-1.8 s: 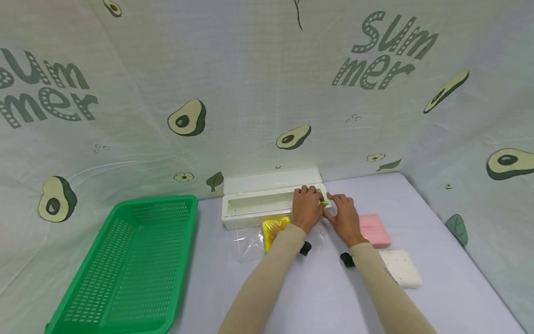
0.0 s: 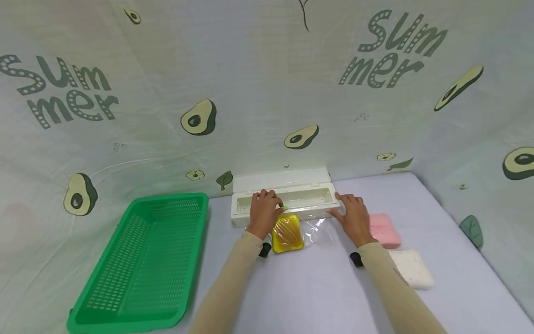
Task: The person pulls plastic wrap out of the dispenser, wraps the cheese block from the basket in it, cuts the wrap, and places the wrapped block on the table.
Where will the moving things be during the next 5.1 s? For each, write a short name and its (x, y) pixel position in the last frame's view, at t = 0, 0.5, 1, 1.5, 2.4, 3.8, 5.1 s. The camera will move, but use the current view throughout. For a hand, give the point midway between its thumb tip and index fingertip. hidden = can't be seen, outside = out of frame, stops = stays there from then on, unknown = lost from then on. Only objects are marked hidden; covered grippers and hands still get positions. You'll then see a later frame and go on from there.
yellow cheese block: (287, 234) (287, 234) (287, 234) (287, 234) (287, 234) (287, 242) (290, 250)
clear plastic wrap sheet: (292, 233) (292, 233) (292, 233) (292, 233) (285, 235) (284, 240) (291, 261)
small green slide cutter: (282, 209) (241, 212) (235, 213) stops
left hand: (283, 211) (241, 214) (234, 215) (253, 218) (252, 229) (276, 240) (281, 255)
right hand: (336, 204) (336, 204) (336, 204) (332, 206) (329, 223) (299, 235) (311, 266)

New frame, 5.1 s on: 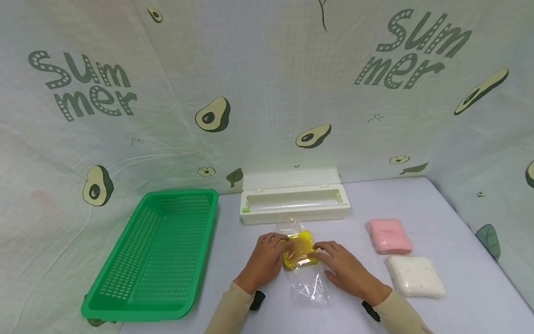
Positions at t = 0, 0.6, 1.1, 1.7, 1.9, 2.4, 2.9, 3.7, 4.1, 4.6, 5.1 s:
yellow cheese block: (300, 250) (297, 248) (297, 250) (297, 250) (297, 250) (297, 249) (299, 266) stops
clear plastic wrap sheet: (302, 261) (298, 249) (297, 246) (297, 246) (297, 245) (296, 245) (298, 260) (300, 259) (299, 260) (302, 262) (303, 266)
left hand: (289, 254) (300, 278) (293, 260) (289, 254) (293, 256) (295, 264) (297, 280) (290, 262) (286, 262) (289, 257) (295, 264)
right hand: (319, 267) (314, 265) (312, 256) (310, 253) (307, 254) (308, 261) (310, 277) (309, 260) (310, 253) (306, 257) (307, 262)

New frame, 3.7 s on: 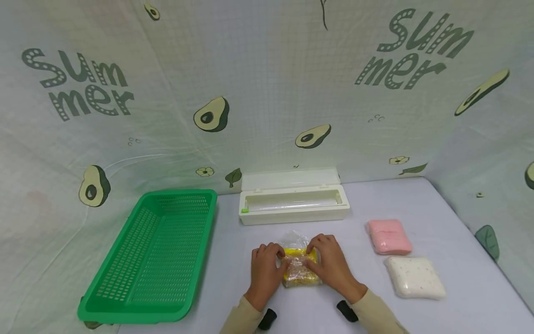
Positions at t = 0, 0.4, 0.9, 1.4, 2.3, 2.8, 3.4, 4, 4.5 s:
yellow cheese block: (300, 266) (300, 267) (302, 268) (302, 269) (303, 269) (304, 271) (303, 270) (305, 270) (317, 270)
clear plastic wrap sheet: (299, 260) (298, 261) (301, 263) (302, 267) (303, 269) (304, 271) (303, 270) (305, 270) (317, 270)
left hand: (289, 263) (285, 263) (289, 257) (294, 265) (298, 278) (300, 281) (299, 280) (297, 281) (301, 256)
right hand: (308, 261) (309, 254) (305, 258) (307, 263) (305, 279) (304, 282) (305, 283) (315, 275) (329, 259)

